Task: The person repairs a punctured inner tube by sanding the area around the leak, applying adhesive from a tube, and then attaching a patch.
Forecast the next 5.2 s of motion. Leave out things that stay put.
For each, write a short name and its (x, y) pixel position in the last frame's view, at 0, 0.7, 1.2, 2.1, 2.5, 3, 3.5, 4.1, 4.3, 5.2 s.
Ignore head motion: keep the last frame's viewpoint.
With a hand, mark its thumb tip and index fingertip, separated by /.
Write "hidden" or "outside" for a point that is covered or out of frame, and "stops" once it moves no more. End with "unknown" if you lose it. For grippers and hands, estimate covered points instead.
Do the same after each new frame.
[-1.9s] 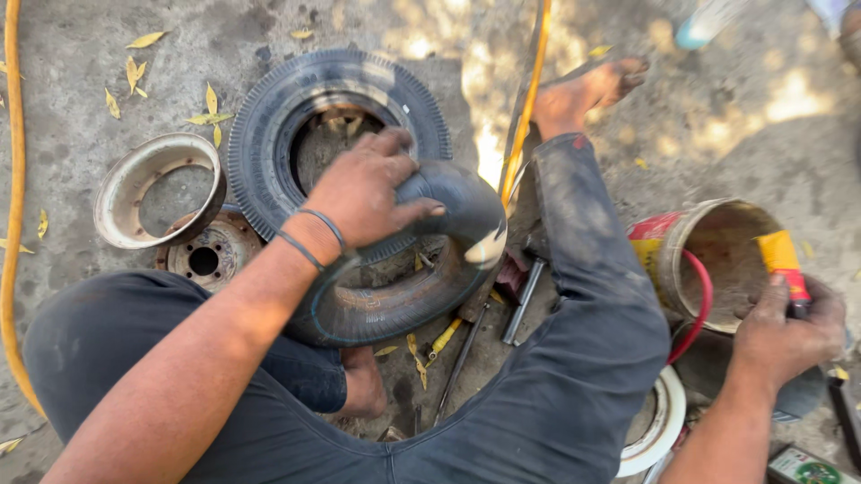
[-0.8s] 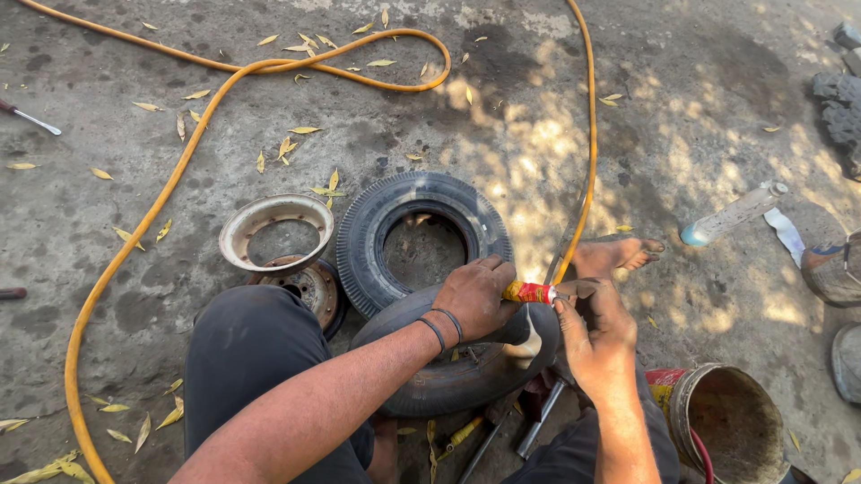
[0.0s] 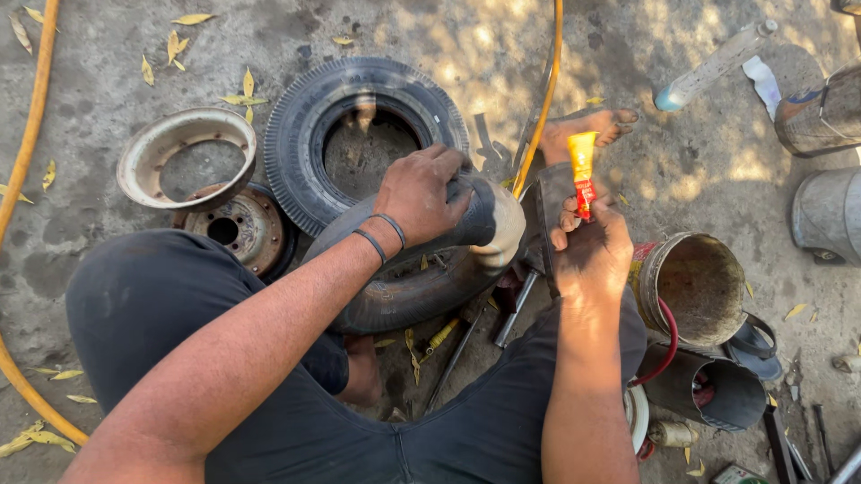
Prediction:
red and yellow adhesive tube: (583, 172) (532, 192) (528, 195) (456, 160) (455, 162) (455, 163) (453, 162) (451, 167) (452, 166) (473, 178)
left hand: (467, 192)/(461, 163) (466, 190)/(454, 179) (467, 188)/(459, 171) (477, 175)/(465, 145) (474, 177)/(463, 145) (476, 178)/(464, 144) (473, 177)/(461, 148) (467, 182)/(462, 149) (459, 183)/(461, 151) (473, 192)/(477, 163)
right hand: (591, 202)/(583, 186) (517, 195)/(505, 194) (509, 201)/(509, 197) (494, 209)/(509, 187) (477, 219)/(501, 189) (477, 217)/(501, 191) (475, 220)/(499, 193) (468, 220)/(499, 191) (476, 226)/(503, 195) (504, 193)/(512, 178)

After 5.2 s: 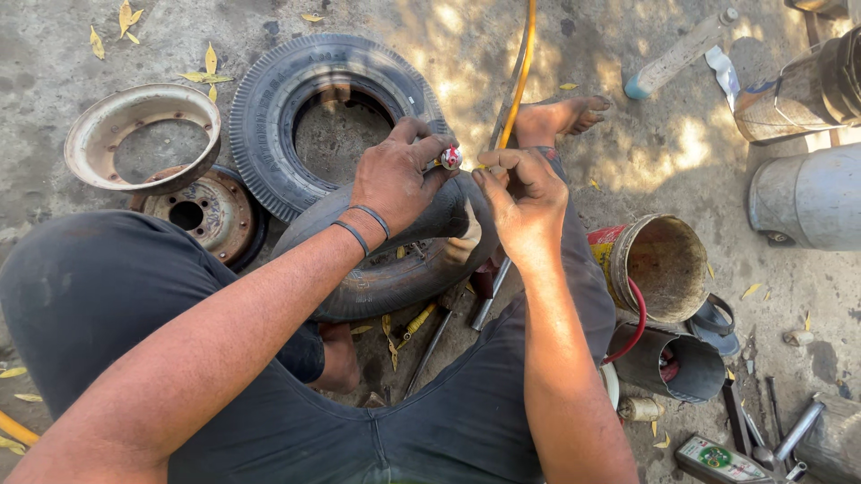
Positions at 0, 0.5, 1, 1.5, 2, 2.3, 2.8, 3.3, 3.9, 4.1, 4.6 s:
red and yellow adhesive tube: (448, 159) (450, 156) (450, 158) (445, 158) (457, 129) (436, 134) (435, 142) (442, 141) (445, 142) (444, 142) (442, 150)
left hand: (448, 173)/(451, 143) (450, 165)/(454, 145) (446, 165)/(454, 149) (444, 168)/(454, 148) (457, 126)/(460, 124) (431, 117)/(450, 116) (427, 141)/(453, 117) (434, 148)/(456, 124) (446, 157)/(462, 127) (446, 155)/(455, 126) (422, 144)/(449, 132)
right hand: (479, 173)/(487, 158) (455, 164)/(458, 149) (450, 162)/(467, 150) (451, 164)/(476, 156) (527, 185)/(493, 186) (530, 191)/(499, 191) (522, 189)/(495, 193) stops

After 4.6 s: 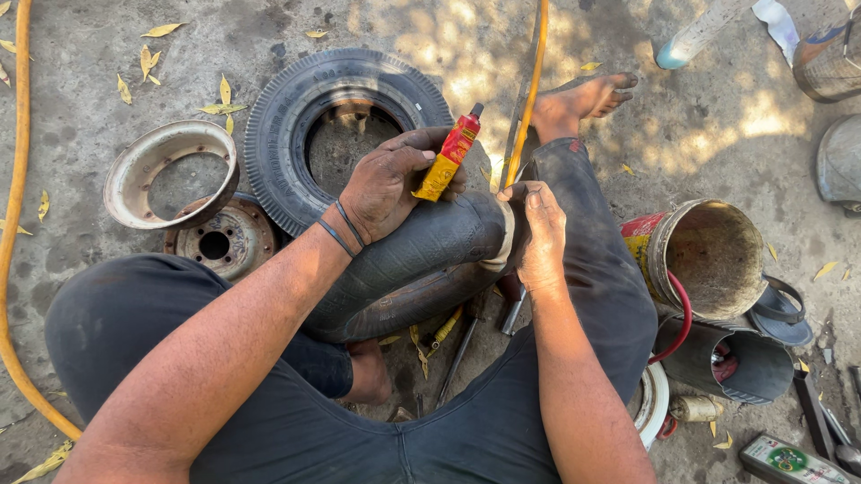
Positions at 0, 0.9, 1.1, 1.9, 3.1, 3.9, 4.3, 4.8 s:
black rubber inner tube: (412, 263) (413, 265) (413, 265) (412, 267) (443, 283) stops
red and yellow adhesive tube: (449, 157) (446, 160) (446, 160) (427, 151) (456, 208) (451, 208) (450, 208) (449, 200)
left hand: (427, 154)/(456, 137) (431, 152)/(456, 128) (432, 152)/(457, 128) (413, 126)/(451, 140) (463, 183)/(479, 200) (450, 172)/(480, 201) (445, 168)/(475, 200) (442, 167)/(466, 193)
right hand: (533, 193)/(511, 194) (534, 193)/(510, 195) (534, 193)/(511, 195) (531, 194)/(509, 196) (488, 164)/(486, 164) (492, 162)/(489, 160) (479, 154)/(479, 162) (455, 176)/(456, 164)

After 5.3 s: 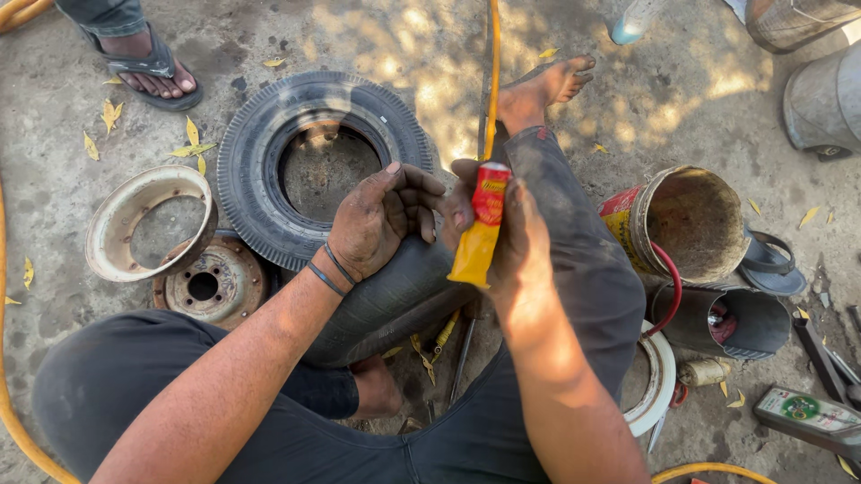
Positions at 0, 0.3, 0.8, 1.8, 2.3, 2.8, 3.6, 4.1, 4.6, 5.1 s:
black rubber inner tube: (393, 293) (393, 293) (393, 293) (385, 264) (410, 234) (326, 188) (286, 119) (353, 191) (371, 178) (337, 174)
red and yellow adhesive tube: (482, 225) (453, 259) (434, 260) (730, 171) hidden hidden hidden hidden hidden hidden
small metal valve tool: hidden hidden hidden hidden hidden hidden (476, 213) (435, 224) (438, 213) hidden
left hand: (393, 162)/(439, 187) (394, 167)/(436, 183) (397, 169)/(435, 182) (404, 180)/(393, 180) (378, 232)/(353, 143) (308, 150)/(246, 90) (342, 187)/(322, 63) (356, 148)/(350, 138) (418, 186)/(412, 172) (427, 196)/(419, 173)
right hand: (522, 186)/(460, 166) (494, 215)/(420, 199) (478, 221)/(417, 196) (757, 198)/(737, 185) (667, 201)/(680, 193) (431, 315)/(431, 308) (474, 222)/(472, 222) (442, 204)/(441, 200) (441, 210)/(442, 203) (444, 209)/(449, 214)

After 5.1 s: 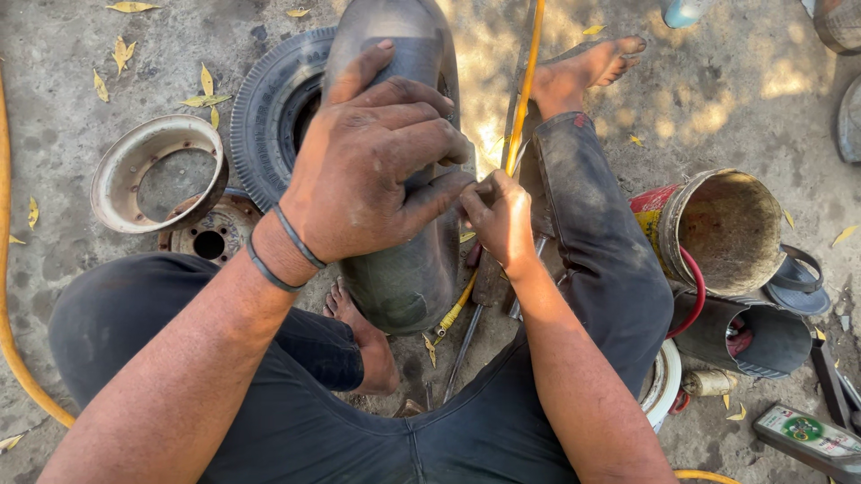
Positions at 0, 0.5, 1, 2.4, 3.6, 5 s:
black rubber inner tube: (397, 161) (400, 161) (402, 163) (425, 182) (441, 176) hidden
left hand: (463, 181)/(459, 155) (487, 189)/(474, 171) (488, 196)/(476, 176) (504, 227)/(493, 215) (490, 211)/(489, 187) unknown
right hand: (468, 191)/(472, 197) (470, 199)/(468, 178) (468, 201)/(466, 180) (447, 217)/(448, 195) (487, 198)/(484, 195) (659, 228)/(661, 226)

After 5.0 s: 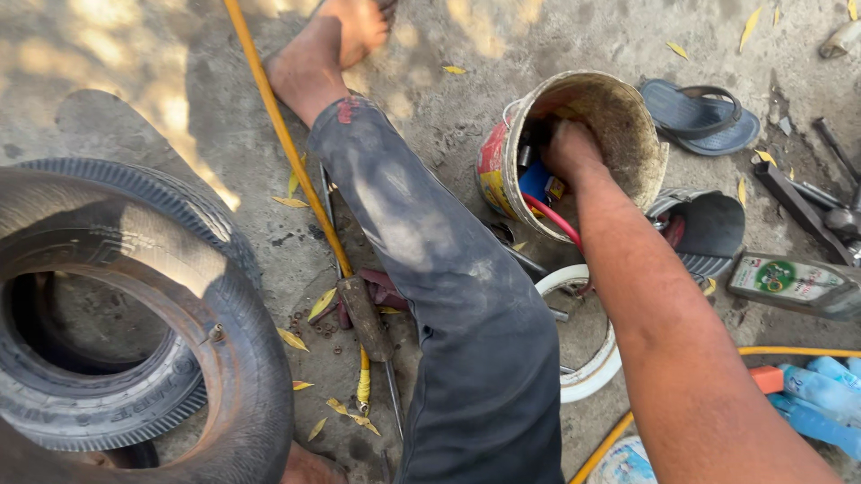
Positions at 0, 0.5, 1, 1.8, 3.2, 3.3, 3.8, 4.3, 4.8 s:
black rubber inner tube: hidden hidden (74, 350) (89, 390) (154, 370) stops
right hand: (534, 135)/(538, 127) (526, 152)/(545, 125) (522, 144)/(530, 124) (615, 105)/(631, 90) (206, 305)/(193, 287) (223, 289)/(213, 267) (223, 311)/(213, 300) (219, 315)/(205, 298) (209, 327)/(190, 304)

